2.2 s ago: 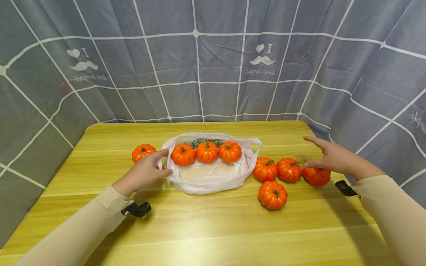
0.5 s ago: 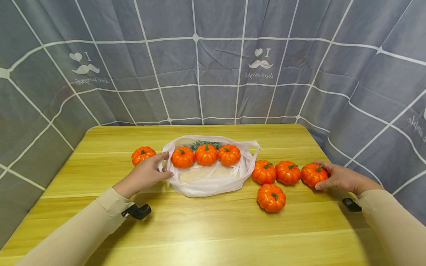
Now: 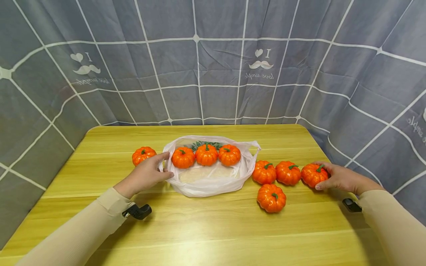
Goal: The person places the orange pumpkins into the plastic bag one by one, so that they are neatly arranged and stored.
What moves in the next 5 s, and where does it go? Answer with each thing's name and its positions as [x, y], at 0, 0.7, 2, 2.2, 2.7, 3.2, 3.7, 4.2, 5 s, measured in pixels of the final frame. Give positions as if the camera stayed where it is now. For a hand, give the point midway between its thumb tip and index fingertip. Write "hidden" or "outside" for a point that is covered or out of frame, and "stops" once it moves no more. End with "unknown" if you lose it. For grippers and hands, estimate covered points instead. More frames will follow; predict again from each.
small orange pumpkin: [314, 176] [314, 175] [227, 145] [208, 151] [190, 166] [187, 171] stops
right hand: [312, 176] [312, 176] [225, 143] [207, 150] [187, 164] [186, 170] stops

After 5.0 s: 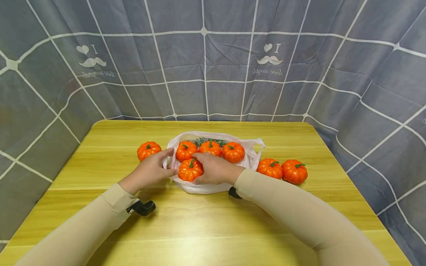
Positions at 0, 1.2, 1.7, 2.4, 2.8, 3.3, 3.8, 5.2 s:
small orange pumpkin: [294, 171] [294, 171] [294, 171] [295, 171] [295, 171] [296, 171] [296, 171] [289, 144]
right hand: [191, 168] [277, 147] [285, 161] [286, 170] [286, 169] [286, 170] [286, 169] [281, 143]

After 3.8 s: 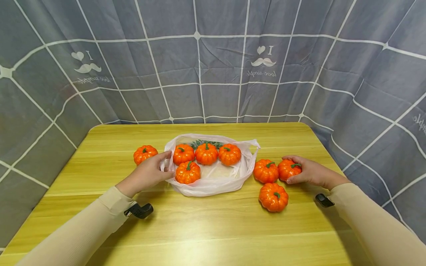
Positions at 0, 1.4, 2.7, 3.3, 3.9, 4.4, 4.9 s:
small orange pumpkin: [290, 171] [282, 145] [214, 159] [214, 161] [210, 159] stops
left hand: [170, 163] [171, 162] [171, 162] [177, 159] [174, 151] stops
right hand: [282, 170] [275, 144] [208, 158] [209, 161] stops

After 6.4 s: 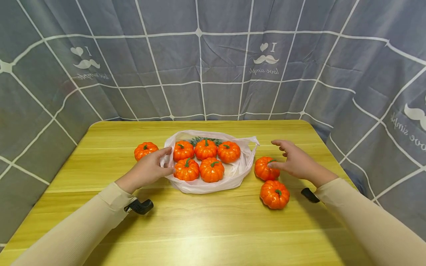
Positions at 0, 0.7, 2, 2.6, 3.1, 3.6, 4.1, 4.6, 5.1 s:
small orange pumpkin: [267, 168] [267, 168] [266, 168] [266, 168] [266, 168] [273, 153] [254, 139] [234, 154] [234, 163]
right hand: [267, 154] [262, 166] [262, 166] [262, 166] [262, 166] [269, 151] [250, 138] [230, 153] [231, 161]

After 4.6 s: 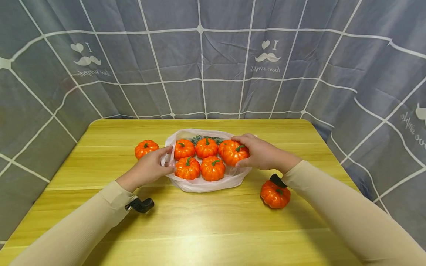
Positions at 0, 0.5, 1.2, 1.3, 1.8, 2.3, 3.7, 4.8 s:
small orange pumpkin: [235, 154] [235, 162] [235, 165] stops
right hand: [231, 152] [232, 160] [233, 163] [234, 164] [235, 164] [234, 166] [241, 163] [266, 189]

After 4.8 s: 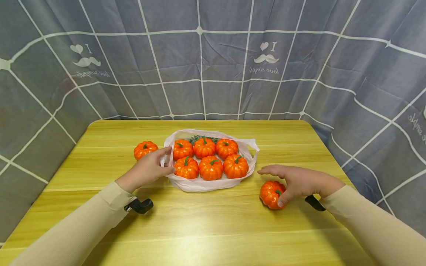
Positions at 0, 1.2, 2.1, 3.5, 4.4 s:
small orange pumpkin: [274, 195] [273, 194] [272, 194] [249, 166] [206, 145]
right hand: [265, 189] [267, 198] [267, 198] [246, 167] [204, 141]

